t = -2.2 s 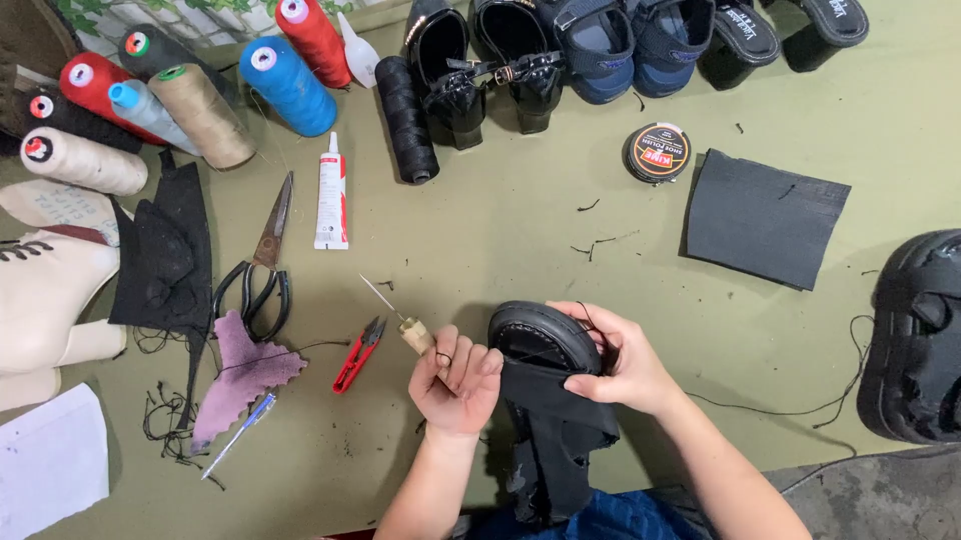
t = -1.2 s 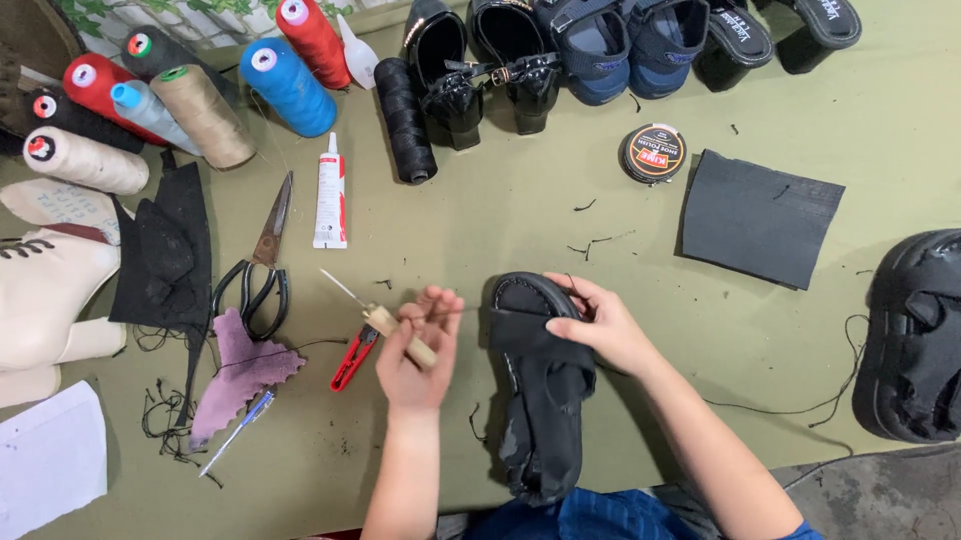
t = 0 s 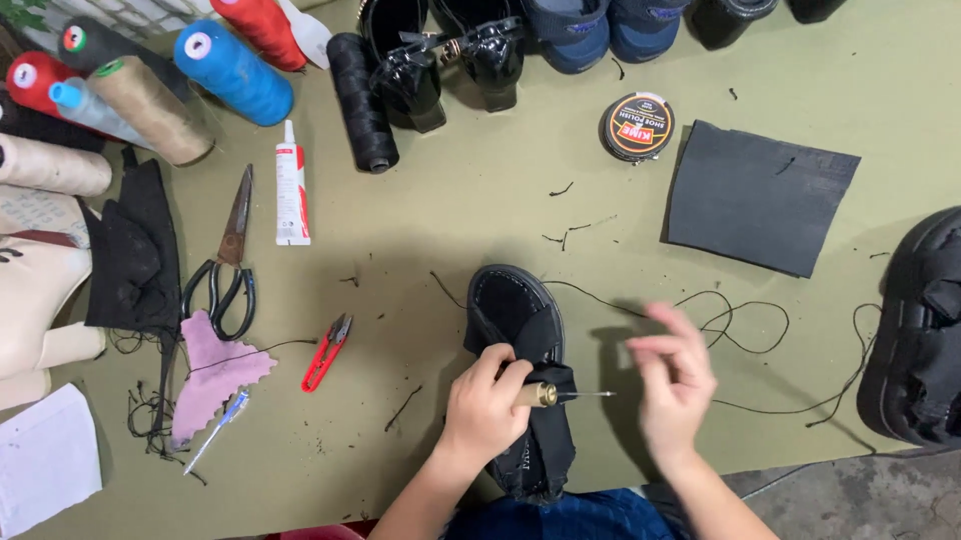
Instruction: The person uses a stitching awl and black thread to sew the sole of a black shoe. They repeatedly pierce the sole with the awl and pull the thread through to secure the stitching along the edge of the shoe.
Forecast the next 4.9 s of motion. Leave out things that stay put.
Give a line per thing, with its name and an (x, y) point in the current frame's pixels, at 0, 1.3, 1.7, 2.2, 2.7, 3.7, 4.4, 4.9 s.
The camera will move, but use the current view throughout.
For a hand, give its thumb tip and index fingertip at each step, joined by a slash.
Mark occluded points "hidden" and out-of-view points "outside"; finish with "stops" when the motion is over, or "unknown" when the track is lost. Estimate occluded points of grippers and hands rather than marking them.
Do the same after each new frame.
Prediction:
black sandal: (522, 375) (523, 372) (521, 366) (523, 354) (522, 351) (524, 351) (532, 388) (503, 438)
wooden-handled stitching awl: (544, 395) (489, 334) (494, 337) (494, 334) (497, 337) (499, 334) (460, 399) (442, 446)
left hand: (504, 383)/(523, 373) (485, 349)/(473, 329) (492, 351)/(473, 334) (492, 347)/(479, 328) (498, 348)/(481, 325) (496, 347)/(487, 324) (460, 416)/(464, 379) (427, 441)/(438, 469)
right hand: (644, 345)/(631, 351) (544, 371)/(547, 332) (544, 371)/(547, 332) (544, 367)/(547, 329) (544, 370)/(544, 335) (546, 370)/(545, 333) (537, 425)/(529, 322) (507, 457)/(511, 364)

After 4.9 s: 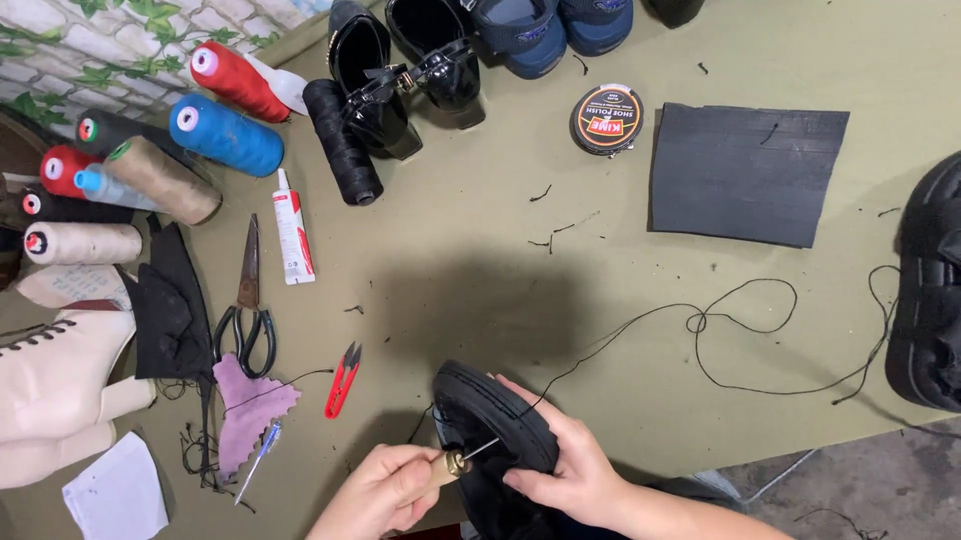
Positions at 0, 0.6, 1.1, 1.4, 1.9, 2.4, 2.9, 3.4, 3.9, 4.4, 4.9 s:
black sandal: (499, 455) (505, 443) (502, 450) (500, 454) (499, 443) (503, 435) (497, 422) (473, 440) stops
wooden-handled stitching awl: (451, 465) (454, 443) (449, 447) (450, 452) (452, 445) (465, 426) (459, 386) (425, 410) (432, 410) stops
long black thread: (703, 315) (703, 315) (703, 315) (703, 315) (703, 315) (703, 315) (703, 315) (727, 302) (702, 362) (590, 335) (698, 324)
left hand: (434, 461)/(449, 488) (454, 462)/(450, 421) (453, 464)/(449, 424) (445, 465)/(453, 435) (455, 455)/(445, 425) (469, 435)/(459, 405) (464, 402)/(451, 376) (432, 424)/(417, 397) (435, 423)/(420, 395) stops
right hand: (504, 473)/(502, 379) (512, 456)/(510, 367) (508, 473)/(505, 374) (507, 474)/(501, 378) (505, 462)/(503, 369) (510, 445)/(503, 365) (497, 405)/(489, 364) (551, 346)/(559, 355) (632, 350)/(637, 357) (585, 357)/(596, 362) (485, 342)/(475, 345)

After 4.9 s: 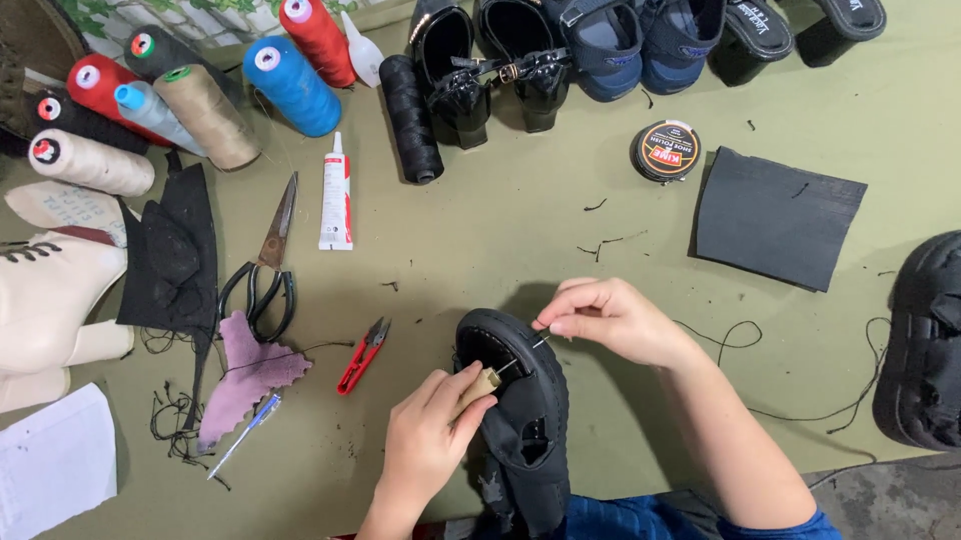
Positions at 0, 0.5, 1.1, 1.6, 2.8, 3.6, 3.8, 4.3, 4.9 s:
black sandal: (520, 420) (526, 419) (517, 421) (576, 382) (576, 423) (568, 443) (568, 444) (576, 428) (584, 432)
wooden-handled stitching awl: (485, 382) (490, 382) (473, 383) (509, 331) (534, 376) (525, 417) (526, 424) (512, 420) (523, 421)
long black thread: (724, 343) (729, 343) (726, 344) (723, 346) (701, 336) (700, 337) (698, 337) (693, 335) (689, 329)
left hand: (489, 397)/(476, 365) (493, 395)/(482, 366) (478, 397)/(467, 369) (508, 346)/(510, 324) (532, 398)/(528, 363) (524, 446)/(513, 410) (528, 455)/(519, 426) (514, 449)/(526, 423) (513, 452)/(522, 436)
right hand: (549, 326)/(536, 328) (555, 360)/(541, 340) (548, 360)/(551, 347) (577, 286)/(552, 282) (566, 358)/(576, 344) (550, 387)/(563, 362) (553, 393)/(563, 371) (564, 356)/(566, 363) (609, 359)/(625, 376)

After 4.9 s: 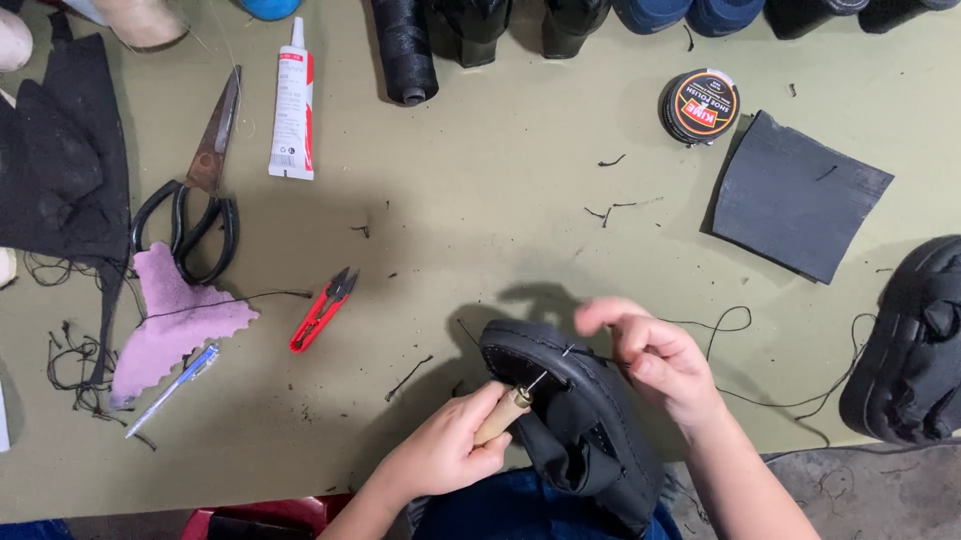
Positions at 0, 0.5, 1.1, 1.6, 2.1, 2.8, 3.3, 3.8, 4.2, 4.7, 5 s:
black sandal: (577, 423) (583, 419) (583, 419) (582, 418) (581, 417) (587, 418) (567, 376) (556, 392) (556, 399) (553, 403) (554, 406)
wooden-handled stitching awl: (510, 405) (515, 398) (515, 396) (516, 395) (516, 393) (518, 393) (511, 343) (504, 369) (499, 384) (500, 394) (495, 400)
left hand: (497, 438)/(508, 422) (501, 433)/(515, 410) (500, 431)/(512, 408) (501, 431)/(517, 404) (505, 429)/(504, 410) (509, 427)/(510, 411) (510, 373)/(527, 357) (509, 402)/(527, 382) (507, 420)/(499, 375) (507, 431)/(506, 391) (497, 436)/(509, 393)
right hand: (631, 359)/(641, 376) (612, 326)/(612, 325) (584, 343)/(580, 333) (580, 334)/(578, 338) (592, 340)/(582, 330) (565, 377)/(570, 349) (551, 308)/(554, 290) (542, 324)/(542, 314) (535, 331)/(533, 316) (535, 337)/(536, 324) (531, 341)/(528, 318)

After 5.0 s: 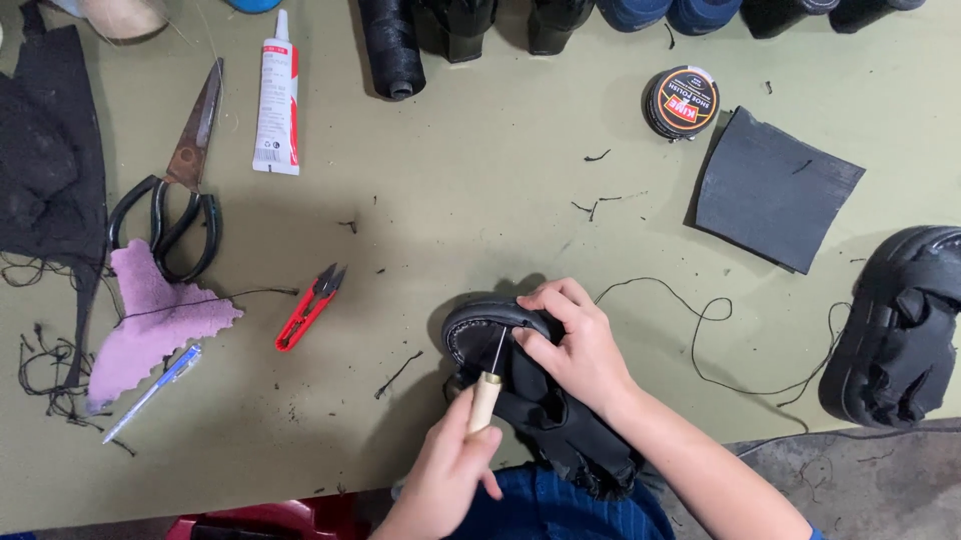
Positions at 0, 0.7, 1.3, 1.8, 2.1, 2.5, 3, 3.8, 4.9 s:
wooden-handled stitching awl: (486, 391) (485, 410) (479, 400) (478, 403) (474, 398) (473, 404) (480, 393) (472, 385) (422, 406)
left hand: (490, 426)/(500, 384) (493, 448)/(489, 397) (486, 431)/(486, 386) (483, 437)/(480, 391) (479, 430)/(478, 386) (477, 437)/(482, 396) (485, 425)/(485, 385) (466, 419)/(488, 392) (423, 443)/(458, 406)
right hand: (522, 330)/(518, 308) (531, 315)/(523, 288) (543, 317)/(537, 285) (526, 317)/(533, 293) (526, 318)/(533, 294) (526, 311)/(534, 294) (526, 315)/(530, 296) (527, 311)/(531, 297) (537, 311)/(539, 294)

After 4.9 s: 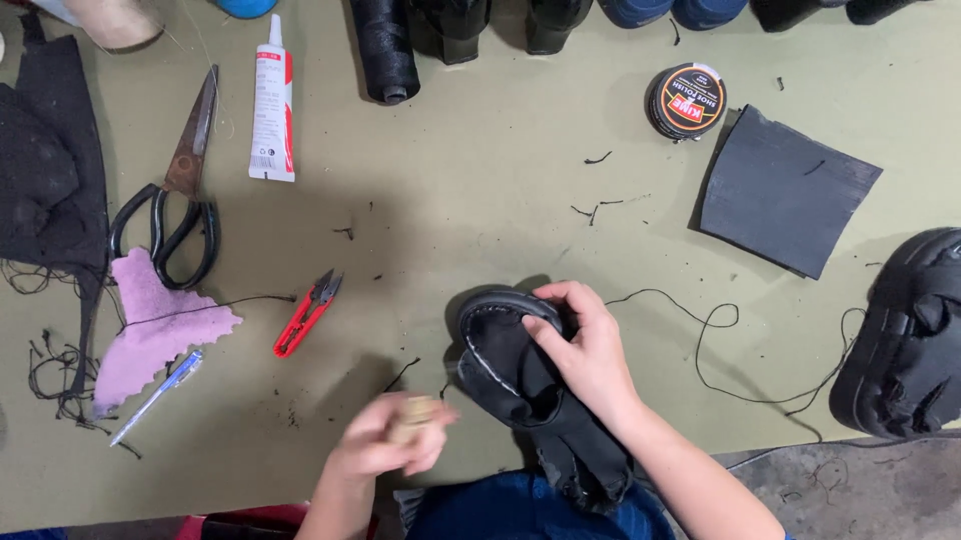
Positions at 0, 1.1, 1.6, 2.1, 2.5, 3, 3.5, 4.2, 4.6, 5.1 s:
black sandal: (544, 396) (544, 400) (524, 400) (551, 402) (539, 402) (534, 404) (530, 405) (527, 413) (515, 412) (510, 413)
wooden-handled stitching awl: (414, 415) (479, 278) (474, 307) (495, 326) (490, 320) (494, 331) (490, 326) (470, 347) (427, 333) (432, 328)
long black thread: (706, 322) (704, 383) (626, 353) (650, 332) (645, 330) (644, 325) (626, 326) (651, 355) (657, 313) (586, 297)
left hand: (415, 454)/(450, 416) (498, 301)/(512, 278) (485, 336)/(492, 313) (504, 346)/(526, 316) (501, 349)/(498, 330) (503, 357)/(504, 342) (500, 354)/(482, 342) (489, 375)/(468, 355) (457, 354)/(432, 352) (460, 356)/(424, 349)
right hand: (532, 319)/(535, 302) (617, 329)/(592, 342) (743, 378)/(711, 397) (564, 342)/(568, 346) (572, 323)/(589, 347) (596, 337)/(607, 356) (693, 325)/(670, 334) (757, 353)/(736, 365) (762, 247)/(752, 254) (539, 369)/(584, 381)

